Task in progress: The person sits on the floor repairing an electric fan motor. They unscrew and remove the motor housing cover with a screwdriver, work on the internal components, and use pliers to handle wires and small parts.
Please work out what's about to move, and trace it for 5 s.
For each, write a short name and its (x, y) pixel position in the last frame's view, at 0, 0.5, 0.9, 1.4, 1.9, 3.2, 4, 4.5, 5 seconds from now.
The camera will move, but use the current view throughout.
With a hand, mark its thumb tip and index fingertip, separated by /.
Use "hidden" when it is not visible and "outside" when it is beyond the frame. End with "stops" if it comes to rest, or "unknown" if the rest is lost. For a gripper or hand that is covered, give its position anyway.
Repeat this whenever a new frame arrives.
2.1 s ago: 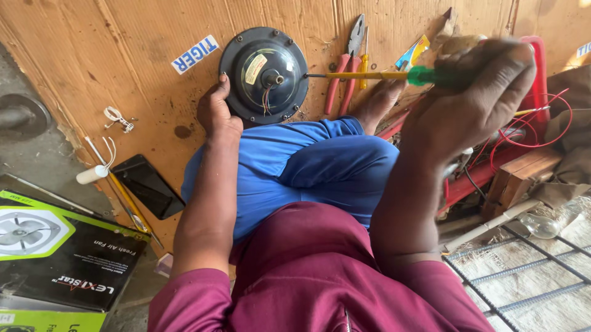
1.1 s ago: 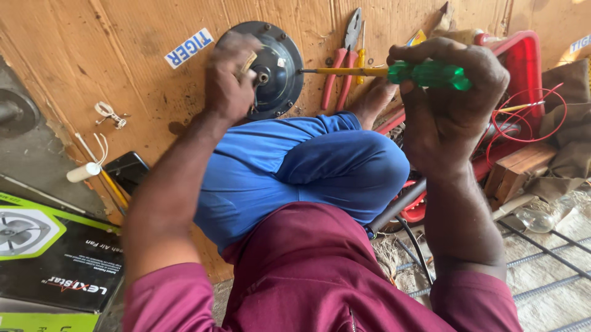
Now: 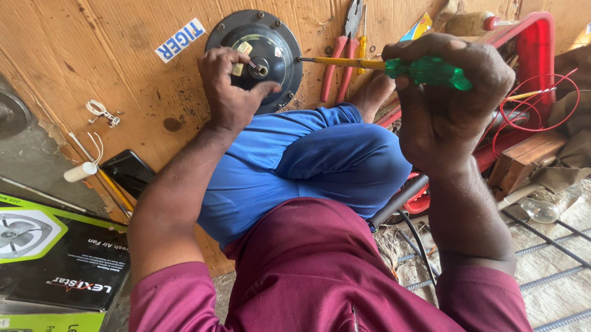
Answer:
round black fan motor: (254, 61) (255, 60) (255, 55) (253, 53) (257, 52) (280, 33) (278, 28) (270, 32) (262, 36)
long yellow screwdriver with green handle: (381, 65) (378, 63) (374, 69) (370, 54) (416, 47) (397, 144) (362, 164) (370, 166) (389, 159)
left hand: (281, 84)/(247, 61) (278, 84)/(260, 57) (280, 73)/(264, 66) (274, 69)/(263, 65) (246, 52)/(217, 46) (281, 24)/outside (283, 32)/outside unknown
right hand: (398, 69)/(445, 49) (395, 78)/(452, 44) (489, 89)/(439, 85) (495, 56)/(444, 81) (464, 60)/(481, 40) (460, 221)/(428, 186) (402, 234)/(405, 224) (427, 281)/(413, 252) (440, 251)/(417, 216)

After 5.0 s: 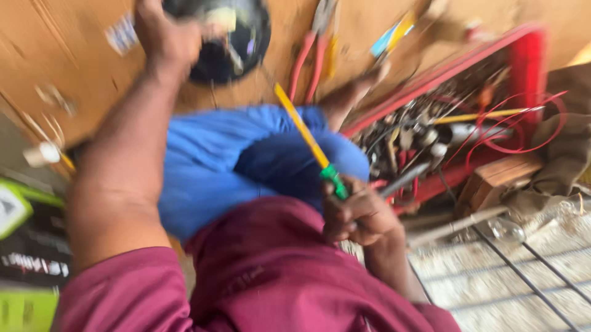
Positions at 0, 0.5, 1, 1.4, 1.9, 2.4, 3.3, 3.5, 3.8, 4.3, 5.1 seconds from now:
round black fan motor: (223, 33) (214, 32) (224, 36) (226, 34) (221, 38) (220, 29) (229, 21) (229, 20) (231, 21) (230, 20) (234, 18)
long yellow screwdriver with green handle: (312, 143) (340, 35) (317, 12) (315, 10) (302, 9) (352, 3) outside outside outside outside outside
left hand: (201, 9)/outside (182, 44)/(166, 32) (250, 46)/(227, 48) (255, 46)/(234, 54) (233, 49)/(220, 51) (243, 41)/(223, 48) (251, 37)/(238, 32) (251, 37)/(241, 32) (252, 36)/(242, 31) (251, 34)/(243, 31) (251, 33)/(247, 28)
right hand: (340, 216)/(330, 189) (318, 115)/(327, 106) (278, 73)/(288, 68) (278, 53)/(290, 53) (257, 56)/(274, 54) (344, 62)/(359, 48) outside outside outside (447, 15)/outside outside

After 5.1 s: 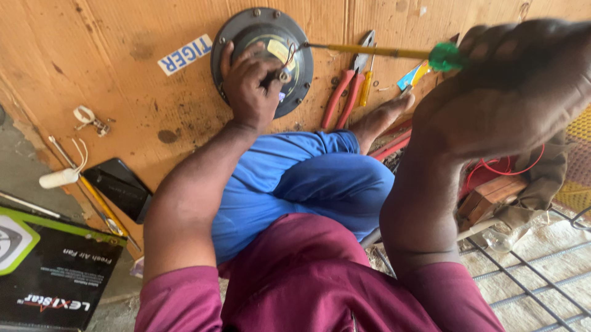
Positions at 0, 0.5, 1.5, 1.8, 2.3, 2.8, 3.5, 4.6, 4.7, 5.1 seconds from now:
round black fan motor: (265, 59) (262, 67) (263, 68) (263, 68) (263, 69) (264, 70) (265, 70) (260, 75) stops
long yellow screwdriver with green handle: (420, 54) (383, 68) (410, 69) (417, 64) (392, 73) (406, 57) (425, 57) (440, 106) (436, 104) (424, 91)
left hand: (279, 73)/(277, 69) (283, 87)/(278, 71) (292, 92)/(293, 74) (294, 92)/(292, 77) (298, 96)/(291, 81) (298, 95)/(291, 78) (294, 93)/(289, 80) (288, 89)/(253, 37) (288, 88)/(257, 37) (288, 88)/(260, 33)
right hand: (575, 66)/(552, 50) (529, 39)/(476, 59) (583, 57)/(533, 51) (584, 65)/(534, 54) (541, 88)/(495, 80) (542, 75)/(526, 42) (495, 56)/(537, 32) (482, 122)/(581, 117) (477, 118)/(575, 112) (463, 105)/(557, 95)

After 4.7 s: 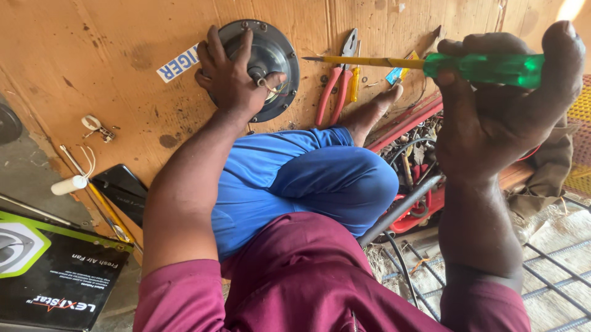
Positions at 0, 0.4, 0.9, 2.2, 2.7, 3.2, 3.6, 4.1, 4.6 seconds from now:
long yellow screwdriver with green handle: (419, 65) (406, 54) (403, 52) (407, 67) (374, 73) (370, 74) (368, 72) (378, 48) (374, 44)
left hand: (282, 81)/(248, 33) (282, 81)/(251, 29) (284, 81)/(251, 29) (283, 88)/(250, 38) (274, 94)/(268, 62) (280, 95)/(269, 81) (285, 99)/(269, 83) (284, 101)/(277, 84) (287, 102)/(280, 85)
right hand: (462, 74)/(559, 49) (447, 64)/(537, 34) (441, 61)/(528, 27) (534, 62)/(498, 72) (498, 54)/(452, 76) (501, 73)/(457, 83) (486, 67)/(456, 69) (431, 43)/(433, 34) (421, 62)/(455, 8)

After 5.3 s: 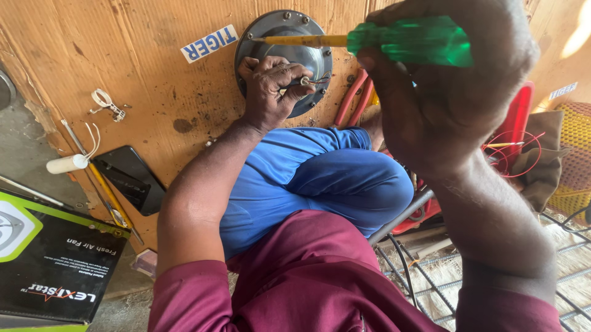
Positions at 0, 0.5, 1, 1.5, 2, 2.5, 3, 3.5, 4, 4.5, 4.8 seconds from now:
round black fan motor: (284, 61) (286, 62) (284, 64) (277, 58) (251, 38) (290, 74) (287, 76) (293, 73) stops
long yellow screwdriver with green handle: (351, 41) (341, 33) (283, 41) (244, 45) (239, 50) (290, 16) (262, 21) (295, 20) (267, 9) (342, 8) (343, 7)
left hand: (316, 92)/(309, 75) (318, 92)/(311, 78) (315, 90)/(308, 79) (314, 89)/(304, 77) (297, 60)/(238, 42) (314, 86)/(264, 25) (311, 83)/(263, 24) (318, 88)/(264, 28) (307, 92)/(263, 29) (297, 96)/(282, 28) (299, 97)/(281, 25)
right hand: (378, 44)/(397, 36) (376, 54)/(381, 49) (329, 88)/(338, 85) (322, 56)/(302, 70) (269, 75)/(264, 76) outside/(336, 0) (335, 35)/(321, 43) (401, 13)/(377, 22) outside/(345, 14) outside outside

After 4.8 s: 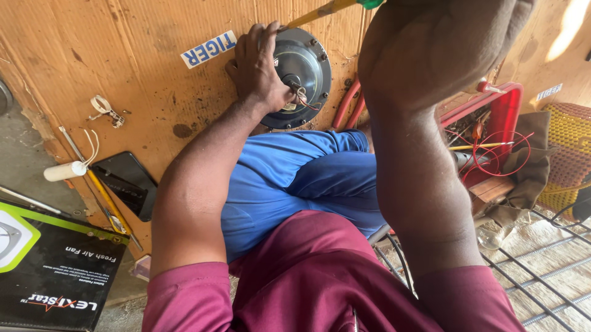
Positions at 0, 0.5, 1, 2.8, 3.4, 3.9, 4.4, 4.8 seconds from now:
long yellow screwdriver with green handle: (344, 4) (332, 15) hidden (316, 36) (365, 27) (366, 23) (360, 48) (369, 43)
left hand: (295, 97)/(275, 23) (296, 99)/(272, 23) (295, 106)/(272, 26) (299, 106)/(236, 72) (307, 94)/(270, 40) (308, 105)/(306, 83) (302, 103)/(303, 94) (303, 107)/(285, 93)
right hand: outside (432, 13)/(406, 22) outside/(393, 3) (364, 12)/(341, 10) outside/(494, 9) (494, 5)/(470, 16) (461, 13)/(433, 24) (451, 25)/(425, 29)

